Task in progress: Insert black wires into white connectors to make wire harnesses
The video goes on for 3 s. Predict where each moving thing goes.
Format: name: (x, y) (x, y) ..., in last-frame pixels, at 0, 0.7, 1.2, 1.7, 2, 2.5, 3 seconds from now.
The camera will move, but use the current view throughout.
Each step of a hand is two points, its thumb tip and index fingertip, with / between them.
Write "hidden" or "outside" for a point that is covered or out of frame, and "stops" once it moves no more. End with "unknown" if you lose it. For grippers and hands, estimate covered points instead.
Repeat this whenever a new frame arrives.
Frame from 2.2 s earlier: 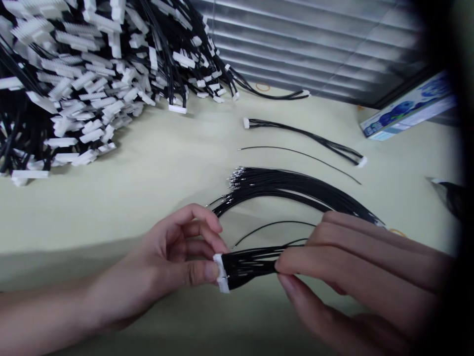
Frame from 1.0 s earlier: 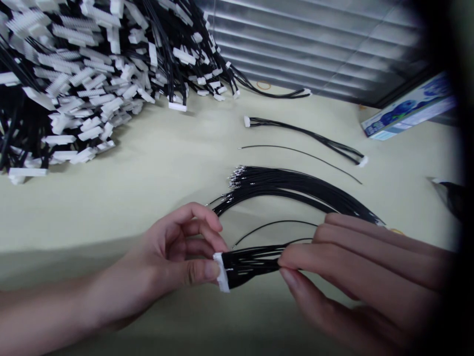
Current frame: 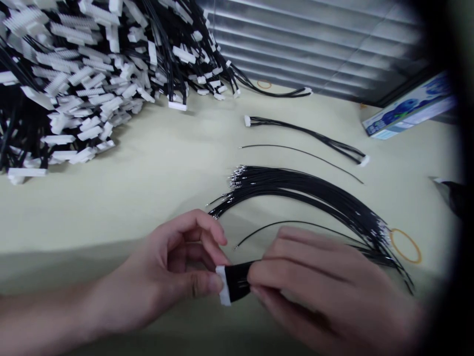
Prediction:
black wire harness with wide white connector: (243, 279) (275, 261) (261, 252) (256, 254) (255, 255) (245, 264) (240, 272)
single black wire: (307, 223) (311, 215) (289, 238) (266, 264) (263, 265) (252, 273) (243, 277)
left hand: (224, 280)/(221, 246) (223, 271)/(220, 239) (223, 263)/(221, 232) (222, 266)/(219, 234) (223, 266)/(219, 233) (223, 270)/(219, 236) (226, 276)/(221, 243)
right hand: (261, 280)/(252, 285) (283, 221)/(269, 215) unknown

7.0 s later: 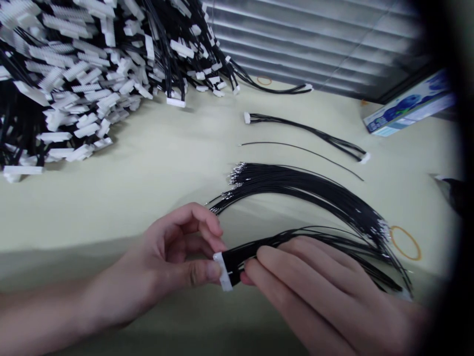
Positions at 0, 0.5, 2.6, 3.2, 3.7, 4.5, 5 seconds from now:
black wire harness with wide white connector: (244, 257) (244, 259) (249, 263) (272, 265) (273, 260) (262, 253) (261, 254)
single black wire: hidden hidden hidden hidden (251, 196) (273, 277) (268, 277)
left hand: (222, 269)/(217, 238) (224, 269)/(219, 240) (224, 271)/(218, 238) (228, 281)/(225, 249) (229, 277)/(225, 249) (223, 264)/(211, 241) (221, 265)/(211, 240)

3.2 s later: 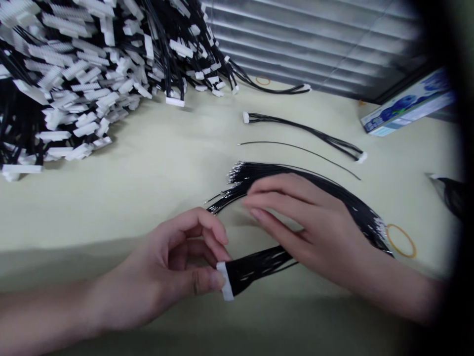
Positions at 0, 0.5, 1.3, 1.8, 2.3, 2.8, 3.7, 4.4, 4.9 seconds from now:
black wire harness with wide white connector: (270, 262) (272, 256) (261, 250) (259, 251) (256, 252) (251, 254) (250, 254) (239, 263) (241, 258)
single black wire: hidden (251, 195) (271, 273) (266, 273) (262, 273) (258, 273) (259, 273) (244, 272) hidden
left hand: (227, 277)/(224, 247) (228, 274)/(224, 246) (223, 262)/(211, 239) (221, 262)/(211, 238) (219, 265)/(210, 240) (220, 265)/(212, 241) (220, 264)/(211, 241) (222, 267)/(211, 247) (223, 266)/(213, 242)
right hand: (261, 217)/(248, 211) (262, 202)/(254, 204) (288, 283)/(279, 273) unknown

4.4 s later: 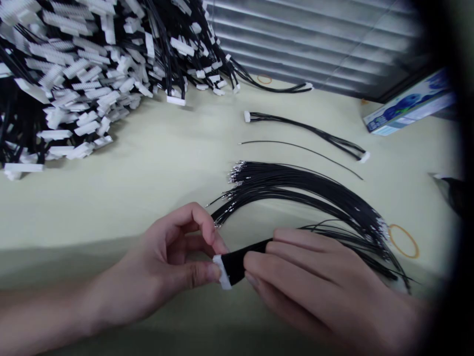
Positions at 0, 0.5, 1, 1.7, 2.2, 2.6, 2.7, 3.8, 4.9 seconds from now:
black wire harness with wide white connector: (240, 262) (243, 257) (241, 259) (269, 268) (250, 265) (260, 254) (260, 254) (253, 256) (253, 257)
single black wire: hidden hidden hidden (246, 203) (263, 270) (270, 295) hidden hidden (260, 275)
left hand: (223, 266)/(212, 246) (224, 265)/(214, 241) (223, 266)/(212, 243) (227, 284)/(222, 258) (223, 268)/(215, 245) (221, 271)/(213, 242) (220, 267)/(212, 241) stops
right hand: (261, 271)/(258, 285) (273, 292)/(247, 281) (284, 294)/(250, 288) (261, 212)/(247, 208) (284, 273)/(266, 270) (276, 292)/(272, 302) unknown

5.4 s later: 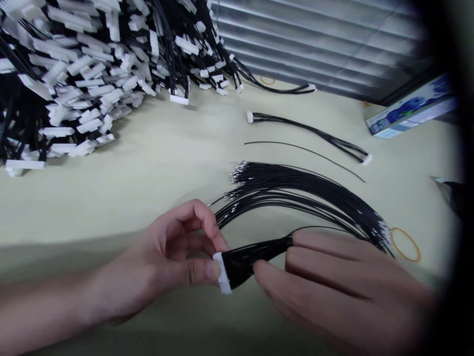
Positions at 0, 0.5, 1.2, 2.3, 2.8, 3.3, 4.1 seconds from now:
black wire harness with wide white connector: (252, 257) (246, 260) (241, 283) hidden hidden outside outside
thin black harness with two white connectors: (309, 129) (309, 129) (309, 129) (309, 129) (309, 129) (309, 129) outside
left hand: (225, 264)/(218, 239) (223, 268)/(216, 241) (224, 279)/(215, 246) unknown
right hand: (279, 287)/(255, 275) (274, 299)/(252, 288) (237, 298)/(222, 244) outside/(432, 323) outside outside (333, 116)/(342, 99)

